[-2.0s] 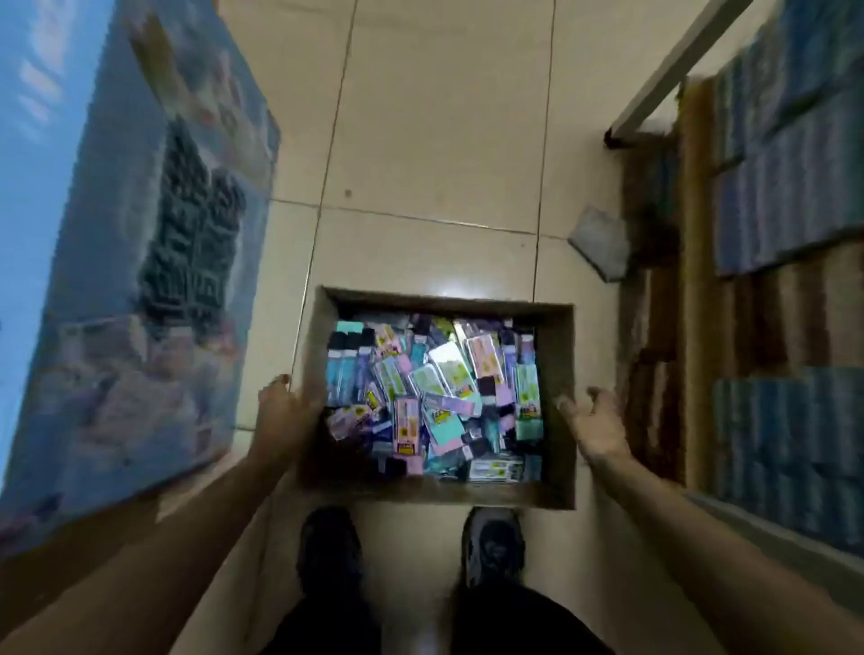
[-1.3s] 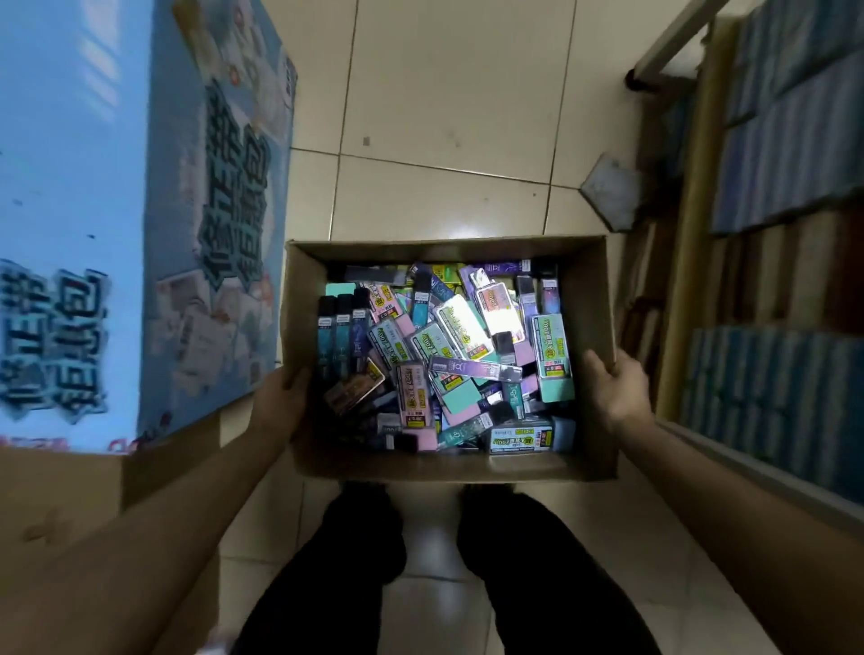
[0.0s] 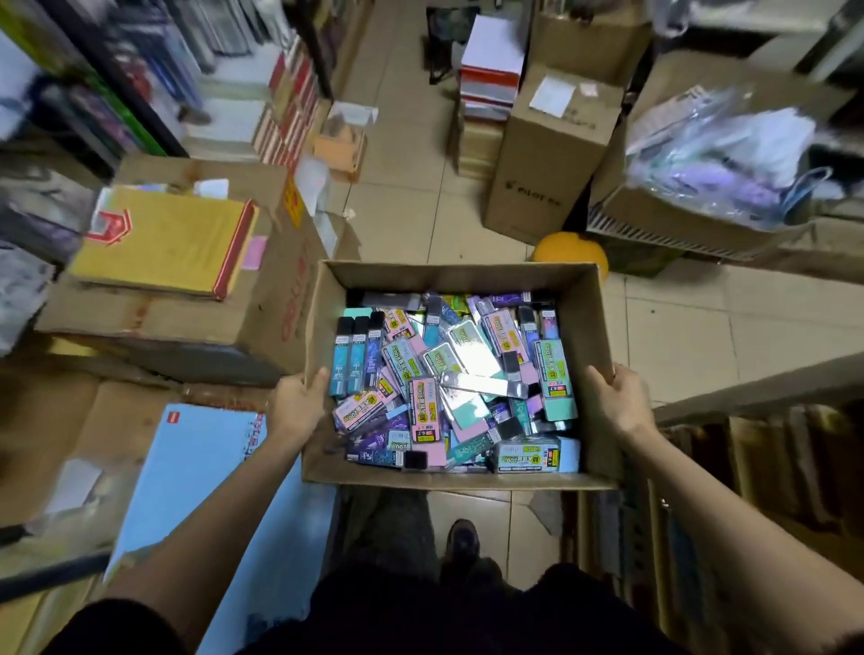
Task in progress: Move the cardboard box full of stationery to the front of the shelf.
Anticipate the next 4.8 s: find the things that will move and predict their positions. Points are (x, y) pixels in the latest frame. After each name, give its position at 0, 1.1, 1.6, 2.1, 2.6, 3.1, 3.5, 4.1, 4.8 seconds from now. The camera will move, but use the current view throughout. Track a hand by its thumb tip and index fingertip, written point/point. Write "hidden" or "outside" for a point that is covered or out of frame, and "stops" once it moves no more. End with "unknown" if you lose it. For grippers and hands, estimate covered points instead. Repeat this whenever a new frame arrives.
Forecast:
open cardboard box of stationery: (459, 378) outside outside outside outside outside outside outside outside
mint green lead case: (473, 351) outside outside outside outside outside outside outside (373, 6)
pink lead case: (427, 419) (416, 32) outside outside outside outside outside outside (401, 3)
pink lead case: (508, 338) outside outside outside outside outside outside outside (363, 4)
left hand: (324, 367)/(323, 396) (343, 11)/(346, 31) outside outside outside outside outside outside (408, 22)/(415, 24)
right hand: (586, 365)/(585, 373) outside outside outside outside outside outside outside outside

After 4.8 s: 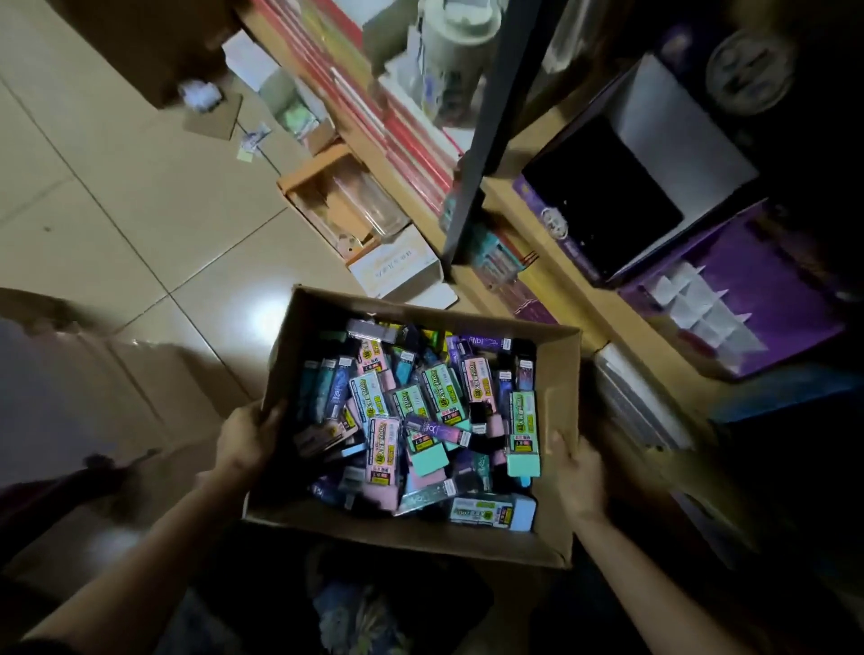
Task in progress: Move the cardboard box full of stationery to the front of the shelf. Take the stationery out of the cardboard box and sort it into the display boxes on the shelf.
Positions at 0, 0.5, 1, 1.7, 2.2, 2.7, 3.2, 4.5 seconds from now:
open cardboard box of stationery: (421, 424) (437, 394) (448, 392) (444, 402) stops
light blue lead case: hidden hidden hidden hidden hidden hidden (387, 418) (410, 417)
pink lead case: (383, 459) (405, 424) (412, 442) (415, 439) (413, 431) (414, 430) (414, 430) (411, 447)
pink lead case: (479, 385) (474, 366) (491, 372) (485, 383) (477, 381) stops
left hand: (282, 405)/(281, 425) (338, 387)/(336, 400) (346, 398)/(337, 410) (357, 401)/(354, 408) (357, 394)/(352, 404) (412, 426)/(401, 401) (388, 418)/(385, 416) (412, 411)/(412, 409)
right hand: (552, 436)/(545, 445) (522, 403)/(520, 406) (537, 431)/(536, 434) (521, 432)/(519, 435) (514, 421)/(514, 424) (466, 400)/(475, 388) (453, 416)/(466, 404) (460, 420)/(469, 408)

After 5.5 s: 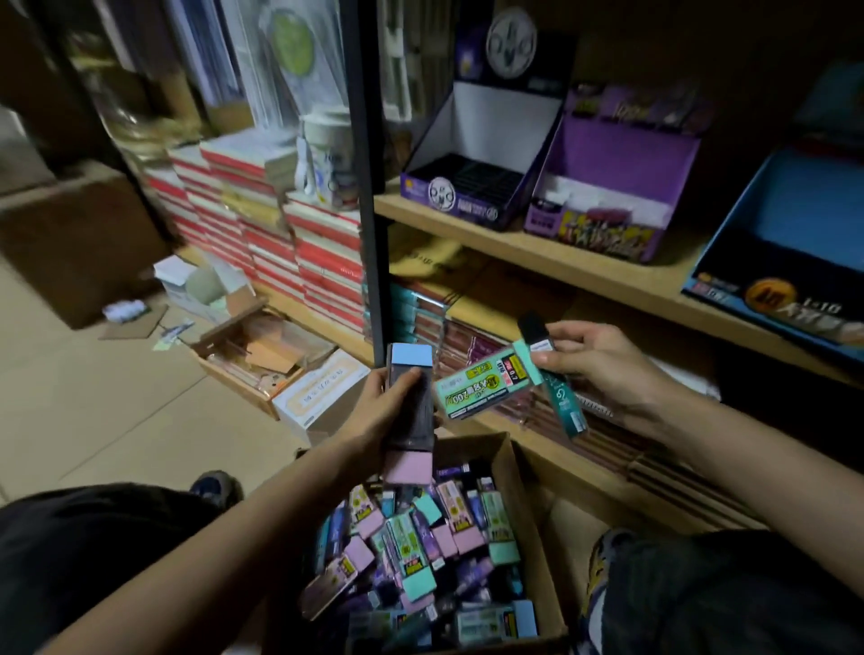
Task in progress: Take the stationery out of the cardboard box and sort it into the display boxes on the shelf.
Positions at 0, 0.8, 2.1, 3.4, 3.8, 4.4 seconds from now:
slim teal lead tube with black cap: (553, 375) (565, 242) hidden (458, 117) (451, 128) (453, 130)
mint green lead case: (486, 382) (487, 274) (392, 193) (354, 197) (363, 202) (447, 222)
light blue lead case: (409, 396) (453, 256) (355, 170) (317, 182) (326, 183) (411, 206)
pink lead case: (409, 452) (470, 338) (396, 255) (352, 254) (361, 258) (432, 289)
left hand: (419, 370)/(411, 374) (494, 262)/(470, 244) (395, 175)/(376, 162) (352, 179)/(335, 173) (363, 184)/(348, 176) (452, 205)/(432, 194)
right hand: (531, 360)/(527, 336) (562, 229)/(559, 220) (451, 174)/(455, 175) (449, 112)/(455, 111) (447, 129)/(460, 141) (464, 189)/(457, 215)

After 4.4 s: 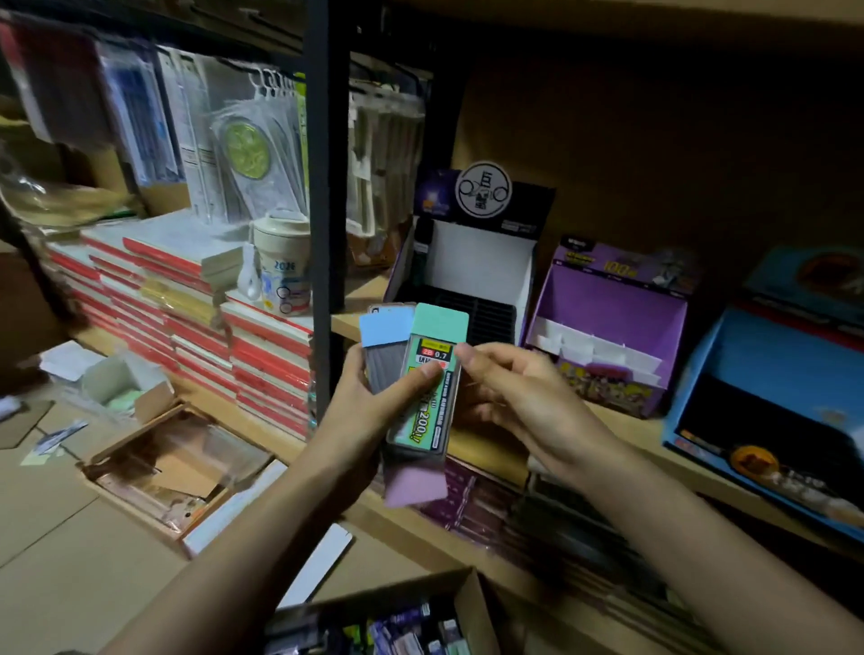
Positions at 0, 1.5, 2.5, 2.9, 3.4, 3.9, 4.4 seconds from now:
mint green lead case: (428, 380) (732, 345) (746, 347) stops
light blue lead case: (386, 359) (538, 439) (526, 447) (654, 425) (781, 384) outside outside
pink lead case: (414, 473) (519, 517) (489, 520) (492, 466) (527, 443) (556, 436) (562, 442)
light blue lead case: hidden hidden (473, 411) (476, 383) (521, 360) (555, 356) (556, 364)
left hand: (438, 371)/(408, 339) (533, 407)/(520, 378) (509, 408)/(490, 394) (498, 393)/(490, 374) (541, 378)/(526, 345) (573, 379)/(564, 352) (577, 393)/(562, 358)
right hand: (452, 354)/(438, 370) (744, 344)/(751, 366) (512, 441)/(505, 430) (606, 398)/(569, 375) (708, 365)/(707, 338) (811, 355)/(818, 342) (819, 366)/(820, 354)

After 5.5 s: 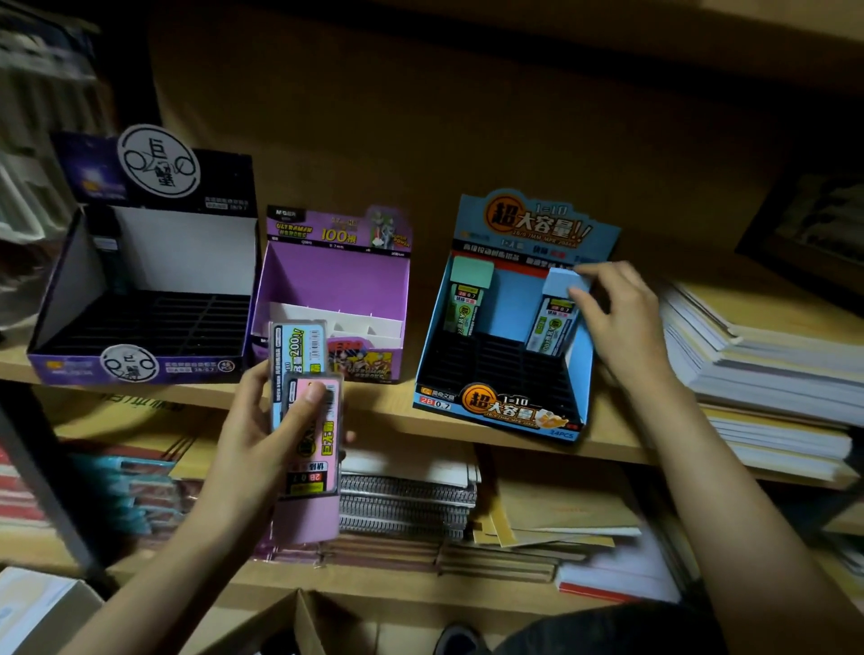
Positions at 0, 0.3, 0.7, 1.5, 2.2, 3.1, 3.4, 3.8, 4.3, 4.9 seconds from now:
pink lead case: (308, 456) (325, 442) (326, 433) (352, 380) (491, 311) (509, 306) stops
light blue lead case: (298, 367) (324, 350) (298, 350) (274, 368) (328, 395) (361, 414) (416, 381) (531, 336) (582, 304) (571, 311)
left hand: (317, 395)/(308, 357) (338, 380)/(333, 347) (331, 365)/(328, 341) (304, 353)/(305, 327) (346, 383)/(350, 375) (363, 423)/(344, 416) (414, 370)/(409, 367) (527, 334)/(510, 308) (493, 417)/(486, 374) (489, 409)/(488, 371)
right hand: (572, 289)/(575, 269) (576, 293)/(582, 260) (328, 389)/(327, 385) (355, 414)/(352, 388) (521, 280)/(520, 266) (532, 283)/(530, 257) (525, 293)/(519, 261) (509, 309)/(517, 293) (578, 290)/(591, 270) (570, 294)/(572, 266)

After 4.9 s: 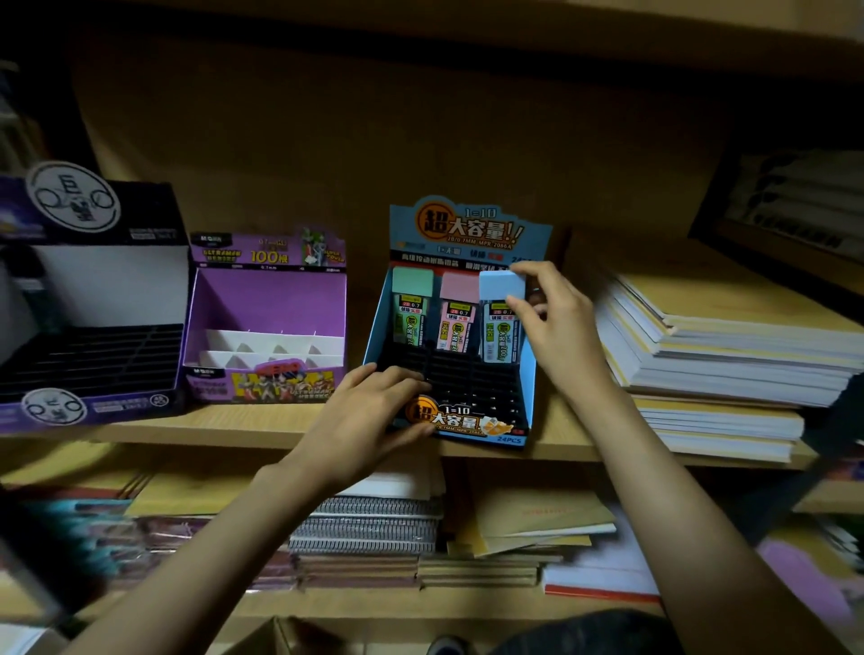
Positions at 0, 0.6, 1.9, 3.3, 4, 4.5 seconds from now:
pink lead case: hidden hidden outside outside (359, 371) (464, 304)
mint green and pink lead case pair: hidden hidden outside outside (184, 487) (234, 459)
left hand: (435, 421)/(435, 381) (360, 437)/(364, 408) outside outside (173, 459)/(193, 422) (228, 435)/(240, 409)
right hand: (510, 296)/(511, 268) (500, 319)/(505, 282) outside outside (382, 381)/(381, 369) (465, 296)/(469, 273)

